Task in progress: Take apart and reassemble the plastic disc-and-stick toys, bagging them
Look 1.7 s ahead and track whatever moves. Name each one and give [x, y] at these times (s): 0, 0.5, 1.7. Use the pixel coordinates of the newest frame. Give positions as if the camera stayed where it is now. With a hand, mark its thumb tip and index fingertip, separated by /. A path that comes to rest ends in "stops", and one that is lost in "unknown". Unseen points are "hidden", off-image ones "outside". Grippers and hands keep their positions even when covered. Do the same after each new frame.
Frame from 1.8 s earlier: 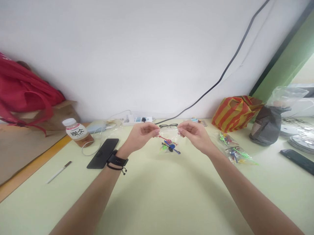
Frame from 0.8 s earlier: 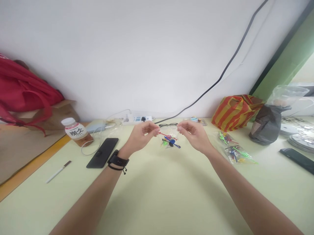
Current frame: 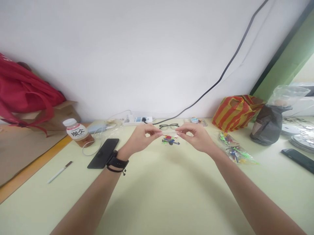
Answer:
clear plastic bag of toys: [170, 138] [169, 150] [177, 164]
left hand: [163, 134]/[164, 132] [166, 141]/[165, 143] [169, 146]/[157, 152]
right hand: [178, 134]/[177, 134] [171, 143]/[173, 147] [183, 151]/[195, 155]

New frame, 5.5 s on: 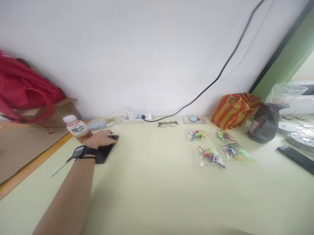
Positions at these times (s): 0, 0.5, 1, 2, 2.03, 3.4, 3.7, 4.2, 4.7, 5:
small clear plastic toy bag: [197, 136] [197, 136] [197, 136] [181, 140] [179, 140] [167, 157] [169, 155] [173, 154] [187, 139] [194, 128]
left hand: [116, 140]/[113, 133] [115, 140]/[112, 134] [115, 140]/[111, 133] [144, 135]/[144, 128] [149, 136]/[149, 129] [165, 155]/[165, 145] [168, 164]/[165, 156] [168, 164]/[168, 156] [162, 157]/[164, 156] [165, 159]/[167, 158]

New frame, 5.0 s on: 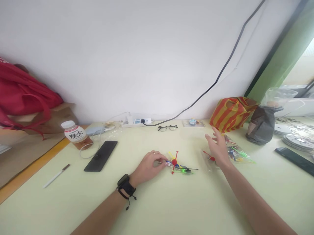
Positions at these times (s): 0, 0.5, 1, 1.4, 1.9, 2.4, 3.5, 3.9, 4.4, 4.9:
white plastic disc: [168, 163] [160, 160] [147, 142] [147, 145] [148, 149] [147, 147] hidden hidden [148, 149] [148, 149]
white plastic stick: hidden hidden [146, 147] [149, 144] [153, 141] [164, 144] hidden hidden [163, 141] [163, 141]
yellow plastic disc: [173, 157] [173, 157] [173, 157] [173, 157] [173, 157] [173, 157] [154, 149] stops
yellow plastic stick: [170, 157] [170, 157] [170, 157] [170, 157] [170, 157] [170, 157] [156, 140] [158, 143] [161, 148] [161, 148]
red plastic disc: [174, 162] [174, 162] [174, 162] [174, 162] [174, 162] [174, 162] [174, 162] [174, 162] [162, 152] [150, 143]
red plastic stick: [174, 163] [174, 163] [174, 163] [174, 163] [174, 163] [174, 163] [174, 163] [174, 163] [169, 165] [151, 144]
left hand: [167, 164]/[169, 163] [161, 159]/[158, 159] [146, 144]/[145, 142] [147, 150]/[149, 147] [149, 149]/[147, 150] [148, 147]/[149, 145] [155, 153]/[154, 154] [152, 154]/[156, 151] [153, 150]/[155, 148] [152, 149]/[151, 140]
right hand: [206, 134]/[210, 129] [170, 163]/[165, 157] [149, 141]/[150, 144] [147, 149]/[149, 148] [153, 146]/[151, 145] [166, 141]/[169, 142] [158, 144]/[158, 144] [161, 148]/[164, 146] [172, 171]/[173, 167] [154, 147]/[153, 146]

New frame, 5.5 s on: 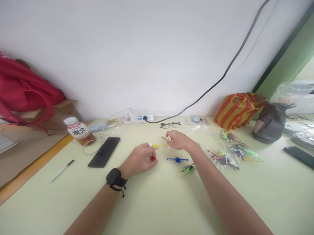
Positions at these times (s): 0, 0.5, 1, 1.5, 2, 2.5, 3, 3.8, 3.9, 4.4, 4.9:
red plastic disc: [153, 158] [149, 150] hidden hidden hidden hidden hidden [150, 151] stops
red plastic stick: [166, 139] [173, 141] [173, 141] [173, 141] [173, 141] [173, 141] [173, 141] [173, 141] [173, 141] hidden hidden
blue plastic disc: [178, 159] [174, 155] [159, 146] [159, 156] [161, 156] [158, 151] stops
blue plastic stick: [178, 159] [175, 155] [161, 147] [171, 143] [172, 143] [172, 143] [172, 143] [172, 143] [172, 143] hidden hidden
green plastic disc: [187, 170] [187, 170] [187, 170] [187, 170] [187, 168] hidden hidden [173, 141] [172, 142] [170, 145] [171, 141]
green plastic stick: [186, 172] [186, 172] [186, 172] [186, 172] [186, 170] [178, 161] [171, 152] [172, 141] [171, 143] [171, 143] [169, 142]
left hand: [156, 159]/[155, 160] [154, 150]/[157, 146] [158, 150]/[159, 152] [161, 157]/[163, 152] [159, 163]/[163, 155] [159, 159]/[163, 148] [158, 157]/[161, 145] [153, 152]/[153, 142] [153, 152]/[153, 142] [156, 153]/[157, 145] [152, 152]/[154, 143]
right hand: [169, 143]/[168, 140] [175, 159]/[174, 156] [159, 147]/[160, 146] [168, 143]/[168, 142] [194, 173]/[189, 168] [186, 165]/[183, 162] [175, 154]/[179, 156] [171, 142]/[175, 140] [169, 145]/[173, 140] [165, 149]/[167, 143] [167, 146]/[169, 145]

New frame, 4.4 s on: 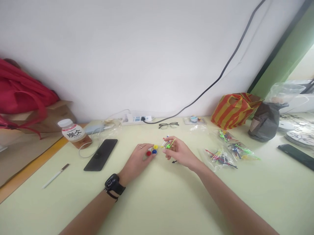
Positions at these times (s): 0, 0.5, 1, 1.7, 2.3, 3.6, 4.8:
green plastic disc: [168, 146] [169, 142] [160, 144] hidden hidden [150, 149] [148, 157]
green plastic stick: [170, 144] [167, 143] [158, 145] [156, 150] [157, 146] [153, 146] [164, 146]
black plastic stick: [175, 162] [175, 162] [175, 162] [175, 162] [175, 162] [175, 162] [181, 160]
left hand: [154, 155]/[155, 147] [151, 154]/[152, 145] [148, 154]/[151, 144] [151, 154]/[152, 145] [154, 153]/[153, 145] [150, 153]/[152, 151] [149, 159]/[148, 160]
right hand: [163, 150]/[166, 144] [166, 147]/[167, 146] [158, 151]/[159, 146] [157, 152]/[158, 149] [159, 147]/[156, 147] [153, 152]/[153, 150] [183, 164]/[181, 157]

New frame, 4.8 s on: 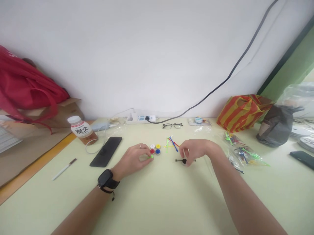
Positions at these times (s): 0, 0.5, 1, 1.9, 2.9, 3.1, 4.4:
yellow plastic stick: [169, 147] hidden hidden [174, 160] [181, 164] [180, 163] hidden
red plastic stick: [176, 144] [176, 144] [176, 144] [176, 144] [176, 144] [169, 147] hidden
blue plastic stick: [174, 144] [174, 144] [174, 144] [174, 144] [174, 144] [170, 151] hidden
green plastic stick: [168, 145] [168, 145] [168, 145] [168, 145] [168, 145] [177, 158] [174, 159]
black plastic disc: [184, 161] [159, 152] [159, 163] stops
black plastic stick: [184, 161] [162, 152] [172, 134] [170, 143] [170, 144] stops
left hand: [152, 158]/[152, 159] [157, 156]/[159, 150] [159, 166]/[158, 167] [159, 162]/[161, 157] [158, 161]/[161, 156] [158, 161]/[161, 156] [158, 162]/[162, 152]
right hand: [187, 165]/[184, 158] [165, 154]/[164, 151] [169, 141]/[168, 140] [170, 147]/[168, 143] [184, 158]/[179, 159] [184, 158]/[179, 160] [170, 150]/[169, 147]

